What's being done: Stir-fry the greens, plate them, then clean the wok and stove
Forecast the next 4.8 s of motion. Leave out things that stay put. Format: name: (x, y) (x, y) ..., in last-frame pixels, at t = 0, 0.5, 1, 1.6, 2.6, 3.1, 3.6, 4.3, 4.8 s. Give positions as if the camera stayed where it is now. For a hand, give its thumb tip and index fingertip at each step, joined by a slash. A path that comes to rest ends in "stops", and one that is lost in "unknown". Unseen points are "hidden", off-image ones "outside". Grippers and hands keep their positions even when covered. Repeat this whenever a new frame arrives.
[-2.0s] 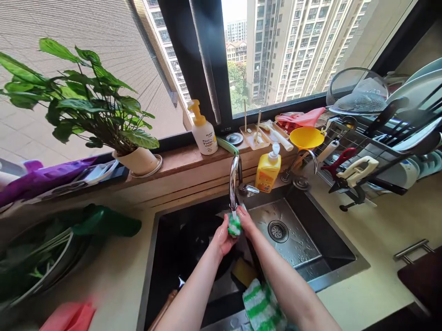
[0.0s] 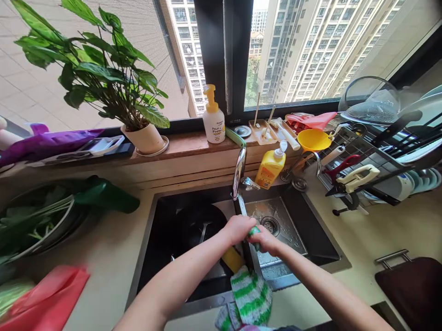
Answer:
black wok with wooden handle: (201, 230) (201, 230) (201, 230) (201, 230) (196, 236) (198, 231) (171, 243) (184, 259) (181, 284)
metal spatula with wooden handle: (203, 234) (203, 234) (203, 234) (203, 234) (207, 243) (202, 219) (215, 268) (267, 297) outside
small green and white striped dishcloth: (254, 233) (262, 249) (267, 250) (234, 269) (214, 257) (215, 231) (234, 295) outside outside
right hand: (250, 241)/(253, 241) (267, 252)/(257, 239) (266, 252)/(264, 249) (233, 277)/(226, 258) (214, 247)/(215, 246) (212, 221)/(212, 220) (234, 278)/(230, 278) (286, 326)/(273, 308) outside

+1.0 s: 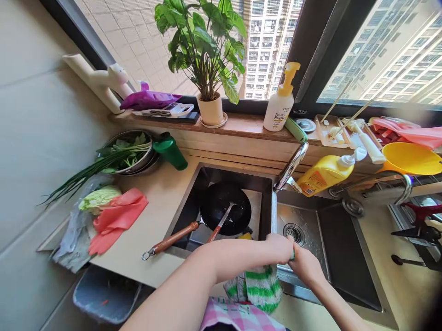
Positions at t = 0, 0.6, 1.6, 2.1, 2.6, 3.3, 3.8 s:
black wok with wooden handle: (225, 208) (225, 208) (223, 209) (226, 206) (205, 206) (213, 225) (204, 243)
metal spatula with wooden handle: (222, 221) (222, 221) (250, 215) (248, 197) (246, 230) (274, 246) (267, 276)
small green and white striped dishcloth: (292, 253) (254, 252) (239, 233) (245, 212) (255, 272) outside outside
left hand: (287, 258)/(291, 245) (249, 259)/(257, 230) (184, 252)/(182, 247) (196, 242)/(196, 238) (157, 250)/(169, 237) (135, 313)/(150, 292) outside/(139, 319)
right hand: (289, 254)/(287, 250) (253, 258)/(249, 239) (242, 225)/(242, 225) (246, 202)/(244, 201) (260, 259)/(254, 257) (307, 329)/(293, 306) outside

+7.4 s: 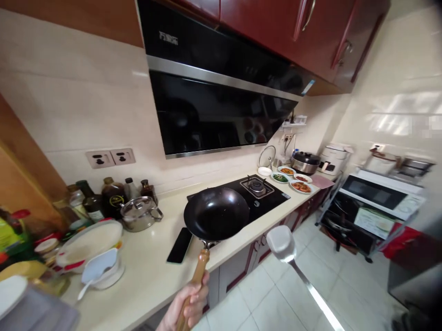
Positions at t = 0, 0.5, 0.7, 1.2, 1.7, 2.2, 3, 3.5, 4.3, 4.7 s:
black wok with wooden handle: (216, 213) (215, 195) (213, 195) (217, 192) stops
metal spatula with wooden handle: hidden hidden (236, 186) (229, 194) (235, 190) (248, 190) (251, 193) (252, 190) (231, 185) (224, 195)
small green and white striped dishcloth: hidden hidden (248, 204) (244, 208) (263, 203) (245, 180) (245, 172) (249, 175) (252, 198) (220, 182)
left hand: (198, 285)/(201, 284) (225, 224)/(225, 226) (224, 221)/(224, 223) (229, 208)/(231, 213) (243, 195)/(240, 200) (259, 197)/(258, 203) (247, 204)/(248, 204) (258, 199)/(260, 207) (245, 197)/(242, 204) unknown

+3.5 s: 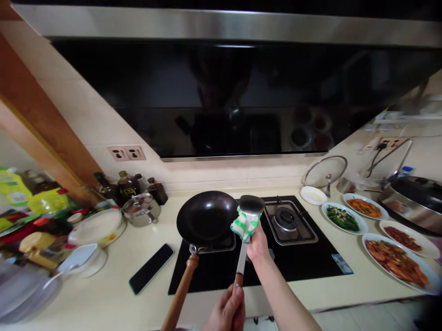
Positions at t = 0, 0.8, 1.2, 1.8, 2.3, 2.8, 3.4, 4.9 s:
black wok with wooden handle: (208, 219) (208, 219) (212, 218) (217, 216) (219, 218) (218, 217) (217, 220) (213, 217)
metal spatula with wooden handle: (243, 253) (190, 241) (179, 251) (165, 264) (167, 265) (169, 262) (166, 267) (177, 263)
small green and white striped dishcloth: (245, 223) (212, 293) (211, 209) (197, 239) (212, 238) (200, 239) (222, 219) (223, 241)
left hand: (240, 288)/(242, 304) (181, 300)/(191, 293) unknown
right hand: (252, 216)/(246, 213) (215, 285)/(218, 270) (212, 210)/(213, 204) (199, 237)/(193, 238) (208, 232)/(202, 232) (207, 236)/(202, 241) (224, 221)/(220, 222) (228, 238)/(222, 233)

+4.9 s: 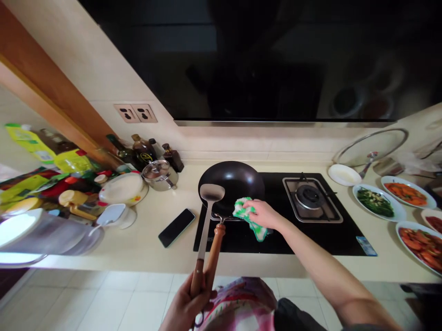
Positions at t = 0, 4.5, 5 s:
left hand: (215, 285)/(206, 282) outside unknown

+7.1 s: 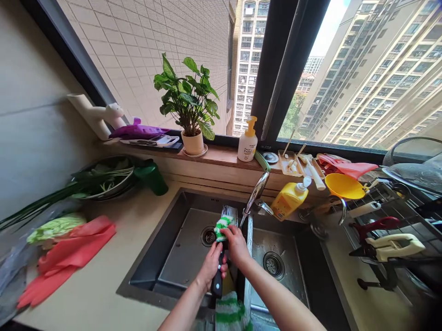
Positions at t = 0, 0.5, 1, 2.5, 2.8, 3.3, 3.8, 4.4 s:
small green and white striped dishcloth: (222, 227) (232, 225) (229, 228) (236, 231) (240, 220) (235, 227) (249, 243) (250, 267)
cleaver with black handle: (224, 239) (224, 240) (225, 243) (252, 241) (230, 234) (242, 232) (221, 229) hidden
left hand: (226, 241)/(224, 245) (225, 247)/(221, 252) (230, 252)/(226, 251) (221, 244)/(226, 244) (215, 238)/(218, 240) (215, 242)/(222, 239) (225, 237)/(220, 242) unknown
right hand: (230, 239)/(220, 230) (240, 236)/(230, 226) (236, 241)/(225, 230) (242, 239)/(231, 229) (246, 226)/(237, 220) (242, 238)/(232, 229) (261, 237)/(255, 233) (275, 231)/(272, 223)

